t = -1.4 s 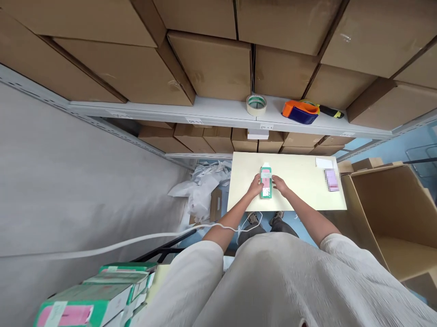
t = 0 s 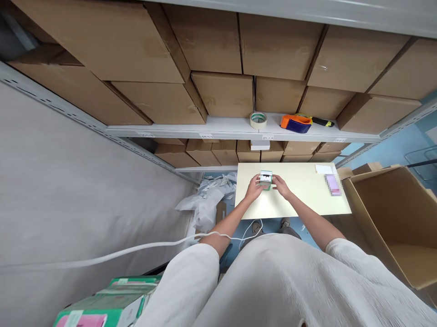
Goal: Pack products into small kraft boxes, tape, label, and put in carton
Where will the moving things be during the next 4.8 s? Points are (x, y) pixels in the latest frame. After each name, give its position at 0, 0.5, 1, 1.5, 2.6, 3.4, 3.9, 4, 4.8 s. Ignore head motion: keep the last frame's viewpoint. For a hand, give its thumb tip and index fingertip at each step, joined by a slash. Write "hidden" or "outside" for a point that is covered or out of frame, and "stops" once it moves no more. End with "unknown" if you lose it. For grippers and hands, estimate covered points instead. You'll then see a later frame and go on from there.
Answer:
left hand: (264, 187)/(261, 174) (265, 182)/(262, 174) (267, 180)/(262, 174) (266, 181)/(261, 173) (265, 189)/(263, 178) (267, 190)/(271, 179) (266, 190)/(267, 179) stops

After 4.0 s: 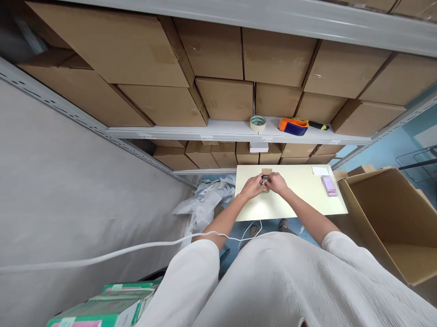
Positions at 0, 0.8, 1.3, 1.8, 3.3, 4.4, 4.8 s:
small green product box: (266, 182) (265, 181) (266, 182) hidden (263, 175) (246, 165) (246, 164)
pink bottle: hidden hidden hidden (271, 171) (283, 179) stops
pink and silver bottle lid: (266, 181) (265, 179) (267, 177) (279, 161) (285, 177) stops
right hand: (266, 182)/(267, 181) (265, 183)/(266, 175) (268, 178)/(271, 172) (278, 164)/(286, 157) (271, 177)/(267, 171) (256, 171)/(253, 161) (270, 176)/(268, 167)

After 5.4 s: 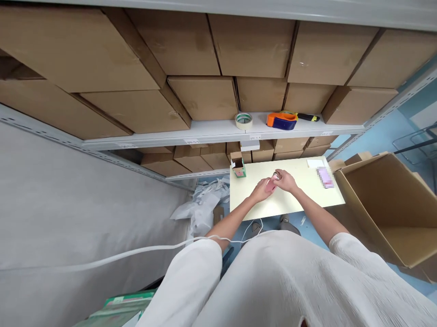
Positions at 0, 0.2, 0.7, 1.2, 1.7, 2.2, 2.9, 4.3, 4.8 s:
pink bottle: (272, 183) (272, 181) (272, 178) (267, 179) (264, 178) (265, 179) (264, 175) stops
pink and silver bottle lid: (277, 175) (277, 172) (275, 163) (269, 163) (266, 164) (266, 163) (261, 160) stops
left hand: (271, 191)/(272, 179) (275, 187)/(271, 178) (275, 182)/(271, 175) (270, 183)/(267, 174) (268, 183)/(262, 174) (271, 183)/(266, 175) (265, 170)/(262, 169) (264, 168)/(262, 169) unknown
right hand: (275, 180)/(274, 174) (273, 174)/(274, 170) (272, 163)/(276, 160) (269, 165)/(271, 161) (265, 171)/(268, 160) (263, 173)/(267, 159) (264, 174)/(263, 165) (268, 170)/(266, 165) (265, 169)/(264, 165)

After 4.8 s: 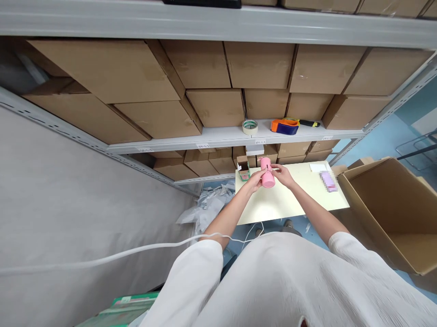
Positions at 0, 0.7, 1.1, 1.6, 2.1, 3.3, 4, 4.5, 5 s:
pink and silver bottle lid: (266, 161) (264, 162) (268, 163) (269, 170) (269, 174) (268, 176) (268, 179) (272, 172) (276, 173)
right hand: (269, 170)/(269, 166) (269, 170)/(268, 168) (270, 168)/(273, 157) (265, 176)/(267, 164) (266, 181)/(264, 167) (265, 180)/(261, 171) (268, 182)/(259, 176) (272, 172)/(268, 166) (279, 167)/(270, 169)

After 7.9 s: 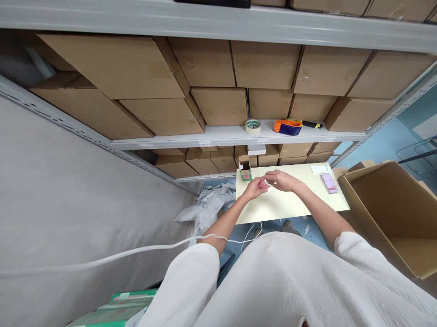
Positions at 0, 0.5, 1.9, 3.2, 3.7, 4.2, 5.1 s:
pink bottle: hidden (265, 183) (266, 186) (263, 186) (263, 186) (262, 187) (248, 156)
pink and silver bottle lid: (269, 181) (271, 178) (271, 182) (269, 181) (270, 181) (269, 183) (258, 152)
right hand: (273, 183)/(262, 182) (270, 184)/(270, 179) (265, 180)/(273, 178) (271, 187)/(262, 177) (267, 188)/(264, 176) (270, 190)/(262, 182) (254, 158)/(254, 145)

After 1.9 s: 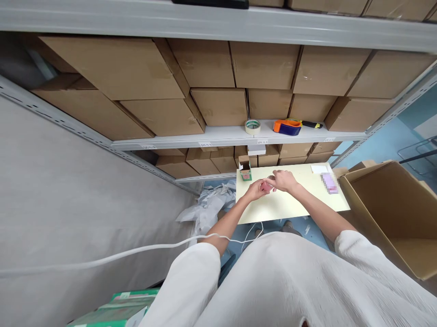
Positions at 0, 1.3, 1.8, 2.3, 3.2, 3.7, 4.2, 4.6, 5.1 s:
small green product box: (245, 169) (245, 169) (245, 169) (245, 169) (243, 170) (242, 171) (255, 179) (260, 186) (263, 183)
pink bottle: (266, 186) (263, 186) (262, 186) (262, 187) (248, 156) (242, 161) (256, 175) (261, 183) (264, 185)
pink and silver bottle lid: (271, 182) (268, 181) (270, 181) (268, 183) (258, 152) (252, 157) (258, 169) (262, 181) (264, 183)
right hand: (265, 181)/(273, 178) (270, 187)/(262, 177) (267, 188)/(264, 176) (270, 191)/(262, 182) (254, 158)/(254, 145) (249, 162)/(248, 152) (258, 174)/(254, 167) (264, 186)/(260, 180) (272, 179)/(268, 172)

